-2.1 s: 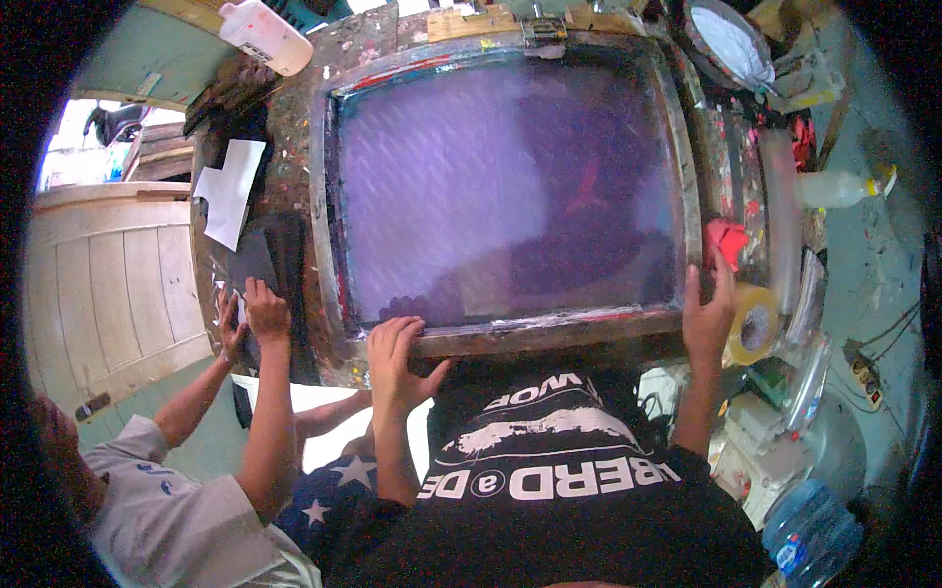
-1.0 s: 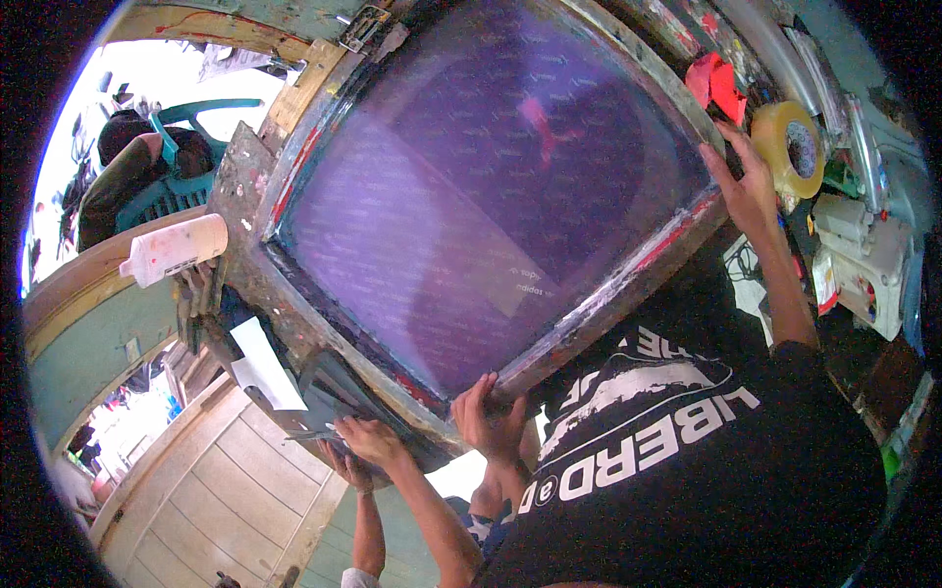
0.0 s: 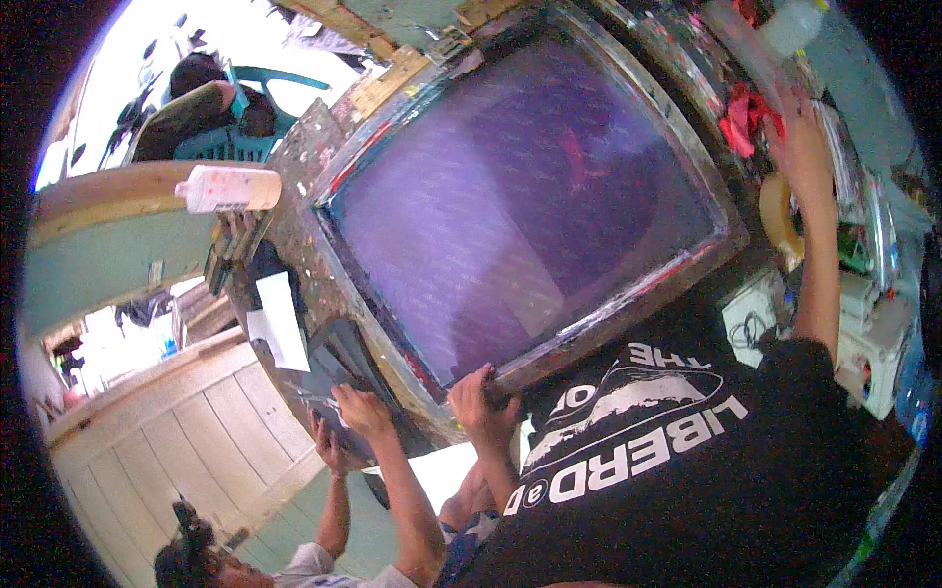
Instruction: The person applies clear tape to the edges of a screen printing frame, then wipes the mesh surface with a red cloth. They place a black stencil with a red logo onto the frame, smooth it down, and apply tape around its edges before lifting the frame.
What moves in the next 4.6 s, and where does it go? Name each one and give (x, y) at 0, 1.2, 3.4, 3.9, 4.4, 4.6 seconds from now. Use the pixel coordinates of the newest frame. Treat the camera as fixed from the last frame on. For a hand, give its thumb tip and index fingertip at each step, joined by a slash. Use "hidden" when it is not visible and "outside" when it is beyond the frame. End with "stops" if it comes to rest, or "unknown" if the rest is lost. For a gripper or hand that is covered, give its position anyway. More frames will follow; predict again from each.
screen printing frame with purple mesh: (515, 213) (488, 274) (296, 130) (268, 37) (268, 8) outside
left hand: (515, 390)/(489, 367) (485, 412)/(439, 395) (544, 261)/(495, 186) unknown
right hand: (771, 113)/(774, 89) (721, 267)/(739, 200) unknown

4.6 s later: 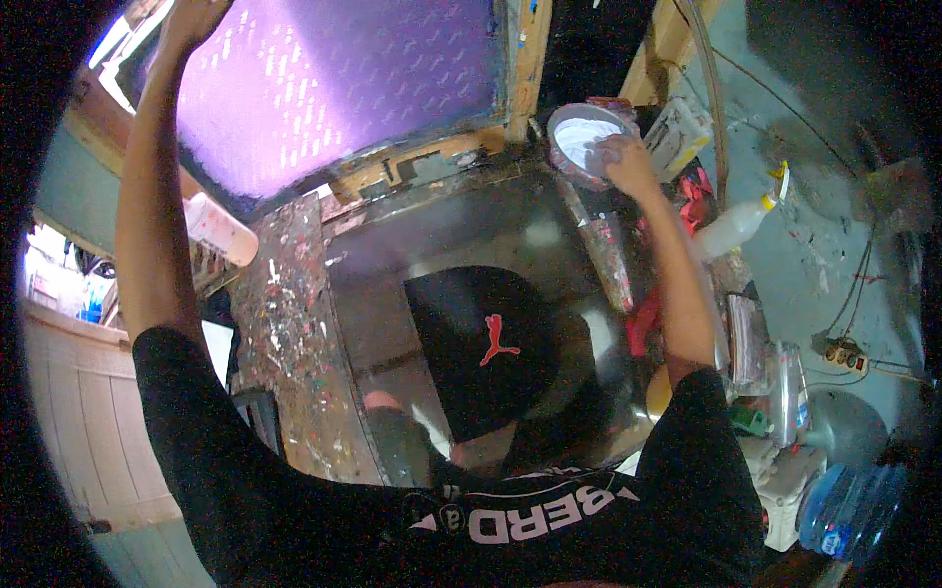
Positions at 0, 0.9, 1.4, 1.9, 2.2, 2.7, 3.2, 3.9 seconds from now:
screen printing frame with purple mesh: (336, 81) (325, 152) stops
left hand: outside (441, 330)/(419, 290) stops
right hand: (604, 153)/(599, 140) (593, 155)/(588, 139) (448, 244)/(443, 236) (417, 272)/(413, 269) stops

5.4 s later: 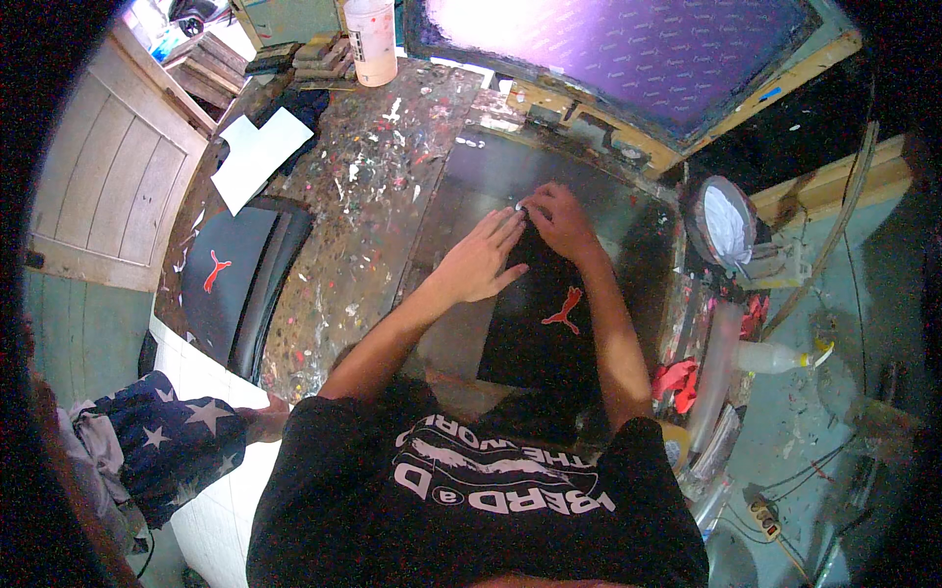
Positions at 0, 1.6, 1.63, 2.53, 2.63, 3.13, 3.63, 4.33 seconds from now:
left hand: (525, 268)/(519, 221) (515, 271)/(518, 226) (514, 273)/(516, 227) (483, 363)/(508, 313) stops
right hand: (529, 209)/(528, 203) (689, 235)/(712, 230) (688, 236)/(712, 229) (483, 401)/(488, 379) (479, 402)/(483, 378) (472, 401)/(478, 371) (471, 401)/(478, 374) (476, 404)/(481, 379)

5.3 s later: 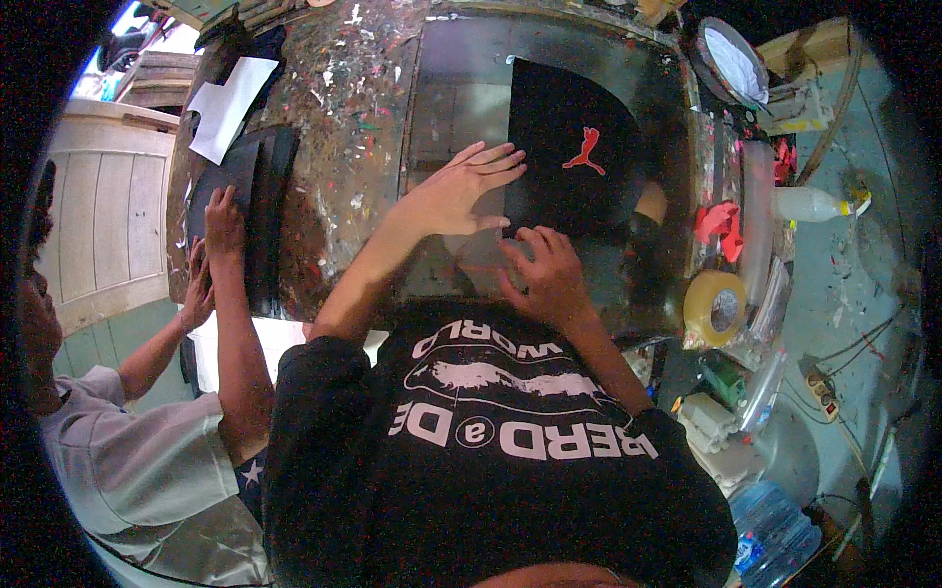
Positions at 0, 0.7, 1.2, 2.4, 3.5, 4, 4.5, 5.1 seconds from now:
left hand: (503, 224)/(525, 166) (504, 223)/(524, 165) (491, 225)/(519, 169) (495, 228)/(525, 170) (612, 185)/(621, 149) (615, 187)/(624, 150) stops
right hand: (505, 270)/(504, 238) (516, 271)/(514, 244) (727, 98)/(754, 90) (710, 80)/(733, 74) (644, 159)/(653, 138) (632, 163)/(642, 138) stops

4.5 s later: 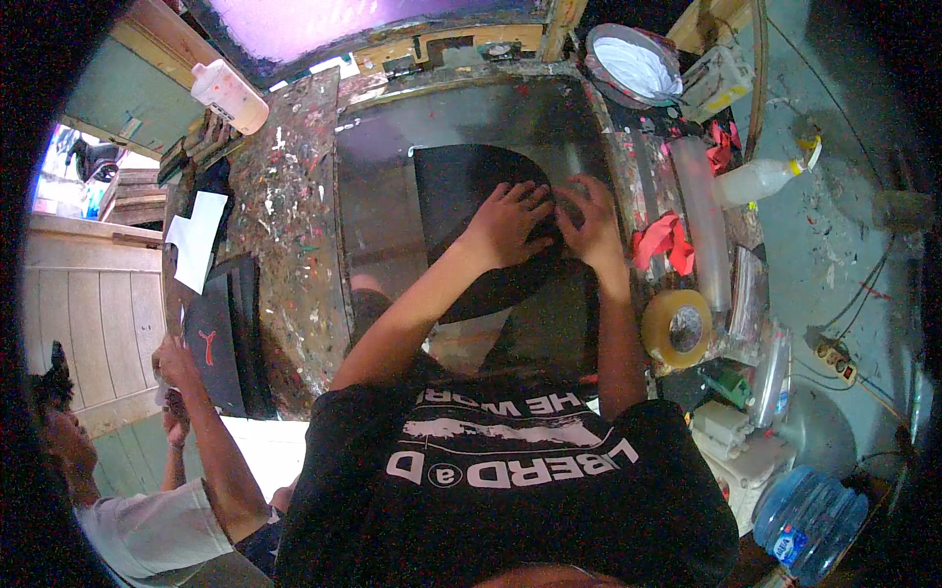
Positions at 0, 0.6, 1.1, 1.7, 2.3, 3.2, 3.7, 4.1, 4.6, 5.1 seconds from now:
left hand: (545, 241)/(547, 200) (547, 248)/(549, 202) (547, 248)/(550, 205) (546, 265)/(550, 205) (543, 266)/(545, 205) stops
right hand: (559, 210)/(559, 185) (564, 211)/(563, 188) (562, 214)/(560, 190) (564, 229)/(565, 206) (619, 113)/(637, 97) (596, 93)/(620, 84) (617, 150)/(637, 131) (552, 294)/(565, 271) (550, 294)/(561, 271) (547, 299)/(558, 273)

